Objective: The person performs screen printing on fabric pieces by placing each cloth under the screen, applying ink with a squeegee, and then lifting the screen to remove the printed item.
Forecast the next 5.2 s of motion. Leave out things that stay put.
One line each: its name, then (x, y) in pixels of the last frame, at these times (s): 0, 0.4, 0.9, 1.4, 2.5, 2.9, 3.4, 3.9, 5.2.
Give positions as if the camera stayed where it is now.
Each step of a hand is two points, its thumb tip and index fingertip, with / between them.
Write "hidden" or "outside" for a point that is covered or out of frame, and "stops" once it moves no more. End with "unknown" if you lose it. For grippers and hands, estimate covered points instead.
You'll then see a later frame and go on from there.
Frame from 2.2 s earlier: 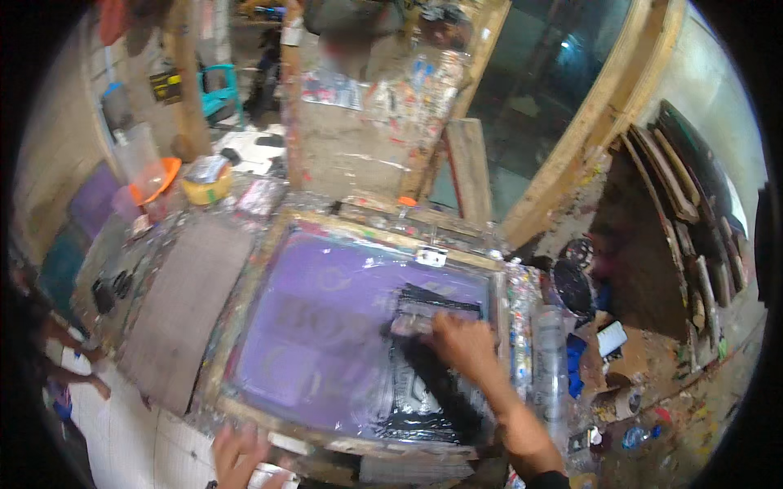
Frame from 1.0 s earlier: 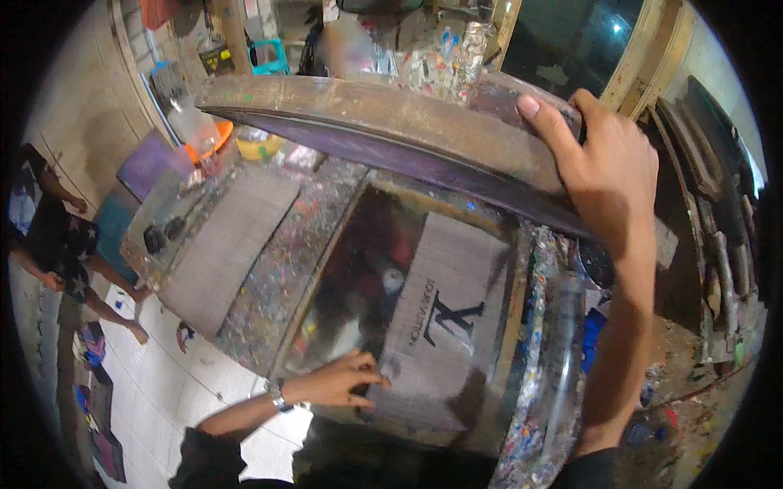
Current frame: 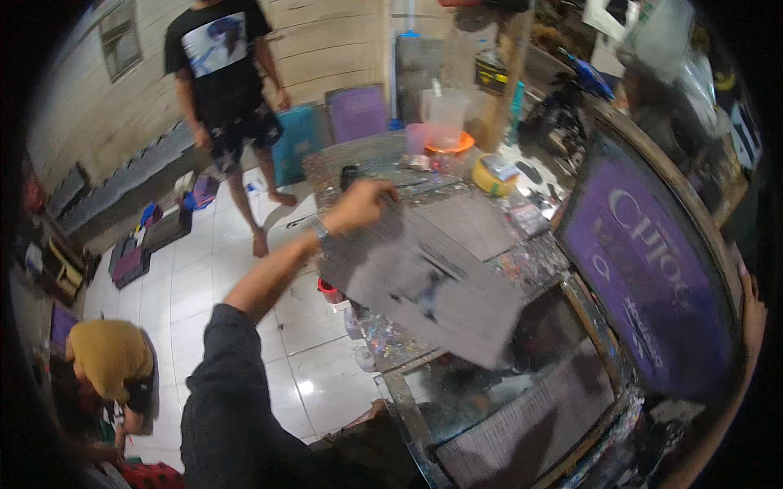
wooden printing screen with purple mesh: (648, 263) (650, 265) (593, 353) (541, 376) (589, 357) (645, 292) (640, 264) (656, 270) (532, 364)
wooden squeegee: (723, 249) (720, 247) (625, 386) (501, 429) (595, 421) (718, 292) (726, 267) (734, 272) (556, 399)
grey fabric piece: (422, 284) (484, 287) (484, 287) (484, 287) hidden hidden hidden hidden hidden
grey fabric piece: (529, 425) (529, 425) (529, 425) (529, 425) (529, 425) (530, 414) (446, 262) (492, 259) hidden
left hand: (375, 206)/(394, 197) (435, 458)/(475, 439) (489, 381)/(495, 339) (427, 385)/(428, 374) (492, 392)/(489, 381) (445, 440)/(454, 432) (357, 214)/(374, 205) (428, 466)/(465, 450) (429, 393)/(429, 382)
right hand: (747, 275)/(752, 280) (727, 257)/(729, 282) (611, 395)/(630, 405) (514, 436)/(524, 424) (583, 426)/(613, 439) (720, 302)/(724, 323) (730, 273)/(731, 301) (730, 264)/(728, 297) (555, 407)/(564, 403)

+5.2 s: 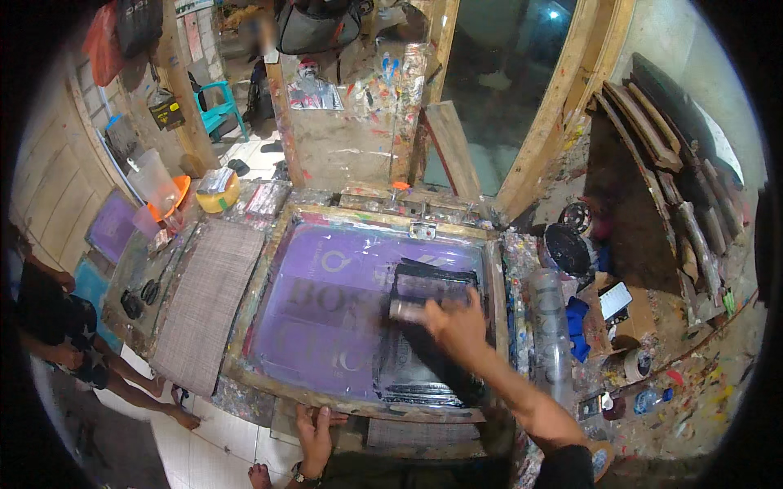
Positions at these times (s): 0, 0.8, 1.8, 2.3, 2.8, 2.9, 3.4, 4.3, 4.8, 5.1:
wooden printing screen with purple mesh: (371, 312) (370, 315) (412, 177) (376, 148) (393, 145) (391, 139) (366, 212) (355, 314) (359, 312) (395, 287)
wooden squeegee: (426, 314) (416, 311) (470, 119) (476, 73) (465, 66) (470, 67) (450, 171) (437, 263) (421, 400) (442, 356)
grey fabric piece: (422, 433) (422, 433) (421, 343) (318, 337) (186, 321) stops
left hand: (325, 406)/(317, 397) (318, 414)/(308, 405) (394, 285)/(391, 258) (232, 317)/(218, 300) (386, 439)/(387, 398) (394, 446)/(398, 406) (381, 415)/(362, 367) (344, 405)/(337, 401) (330, 407)/(331, 402) (297, 378)/(287, 355)
right hand: (433, 320)/(436, 311) (415, 319)/(435, 303) (469, 124)/(516, 135) (481, 62)/(517, 93) (467, 59)/(507, 87) (466, 60)/(506, 90) (463, 182)/(510, 183) (440, 277)/(459, 266) (417, 409)/(440, 396) (428, 364)/(474, 353)

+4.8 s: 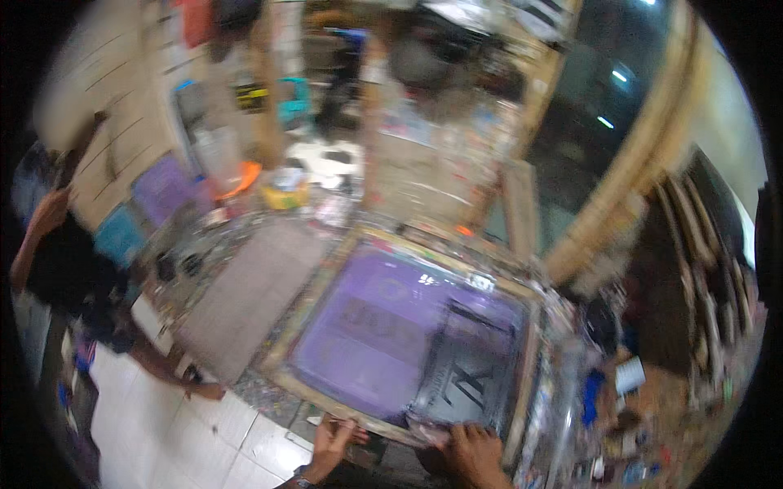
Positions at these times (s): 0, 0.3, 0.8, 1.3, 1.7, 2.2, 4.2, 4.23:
wooden printing screen with purple mesh: (406, 342) (429, 317) (419, 230) (418, 218) (469, 219) (448, 257) (440, 268) (437, 259)
wooden squeegee: (440, 434) (488, 400) (552, 248) (554, 232) (565, 205) (557, 276) (537, 295) (539, 281)
grey fabric piece: (484, 390) (484, 390) (466, 372) (310, 344) (237, 320) stops
grey fabric piece: hidden hidden hidden (483, 380) (483, 380) (483, 380) (457, 371) (454, 360)
left hand: (352, 423)/(352, 417) (344, 393)/(337, 370) (434, 330)/(438, 309) (241, 304)/(234, 286) (389, 449)/(406, 422) (418, 445)/(422, 407) (427, 328)/(420, 301) (435, 328)/(432, 300)
right hand: (435, 442)/(459, 434) (473, 405)/(514, 402) (555, 252)/(589, 258) (554, 232)/(584, 240) (562, 210)/(582, 224) (543, 290)/(574, 282) (527, 297)/(562, 296) (532, 285)/(565, 287)

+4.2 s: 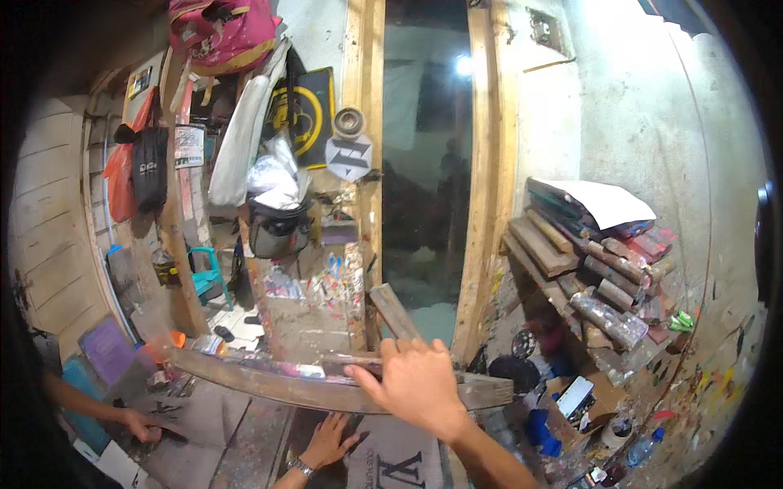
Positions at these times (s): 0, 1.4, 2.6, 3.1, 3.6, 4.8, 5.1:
wooden printing screen with purple mesh: (333, 381) (349, 338) (357, 462) (353, 460) (353, 460) (350, 463) (348, 464)
wooden squeegee: (365, 367) (367, 298) (402, 432) (399, 421) (408, 419) (388, 481) (382, 441)
grey fabric piece: (394, 458) (191, 420) (191, 420) (191, 420) (191, 420) hidden hidden
left hand: (354, 435)/(345, 415) outside outside outside unknown
right hand: (355, 371)/(395, 364) (361, 297)/(406, 301) (412, 444)/(416, 436) (407, 429)/(418, 417) (409, 426)/(422, 412) (401, 479)/(405, 466) (381, 444)/(396, 435)

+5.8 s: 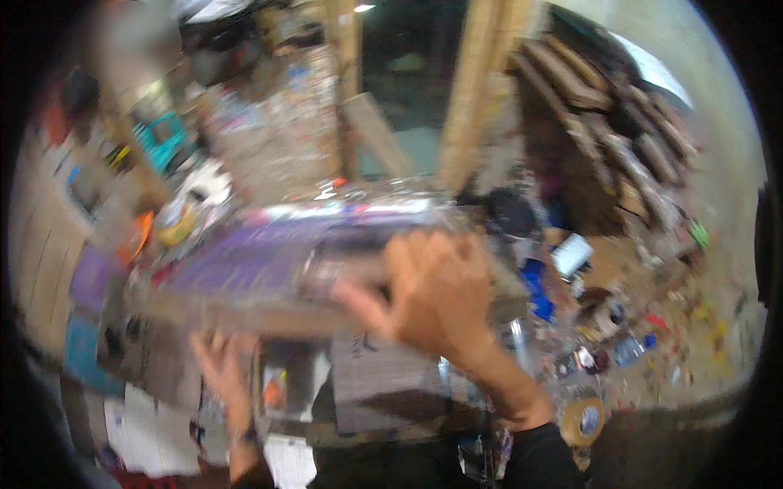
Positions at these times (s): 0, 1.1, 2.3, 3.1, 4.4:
wooden printing screen with purple mesh: (324, 267) (320, 151) (301, 269) (325, 317) (314, 272)
wooden squeegee: (361, 271) (375, 65) (355, 277) (370, 283) (370, 262)
grey fabric piece: (389, 379) (152, 337) (146, 344) (146, 344) hidden
left hand: (241, 342)/(216, 320) (144, 329)/(123, 311) (287, 371)/(258, 340) (305, 409)/(300, 408) (271, 342)/(244, 311)
right hand: (346, 292)/(401, 273) (370, 62)/(420, 73) (359, 296)/(400, 279) (376, 290)/(385, 275) (365, 281)/(422, 255)

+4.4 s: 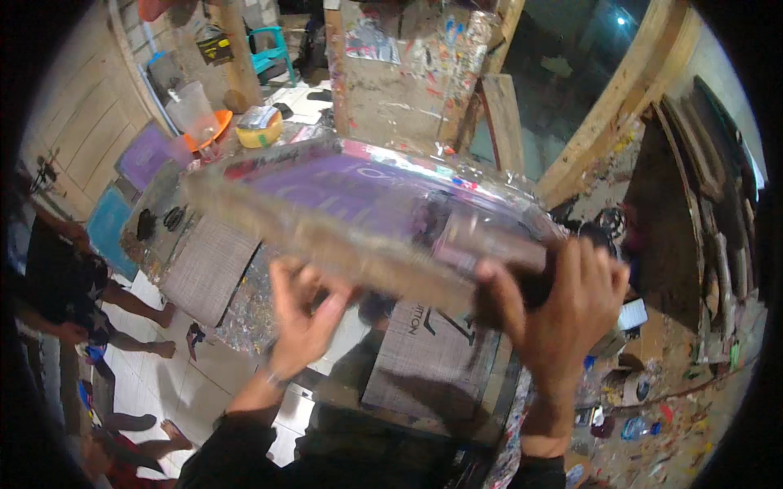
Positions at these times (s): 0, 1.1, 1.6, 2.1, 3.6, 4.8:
wooden printing screen with purple mesh: (391, 226) hidden hidden (420, 87) (379, 273) (451, 126)
wooden squeegee: (499, 247) hidden hidden hidden (444, 244) (514, 74)
left hand: (336, 292)/(314, 246) (439, 406)/(449, 377) (461, 413)/(470, 390) (474, 413)/(485, 391) (325, 373)/(315, 360) (416, 253)/(417, 228)

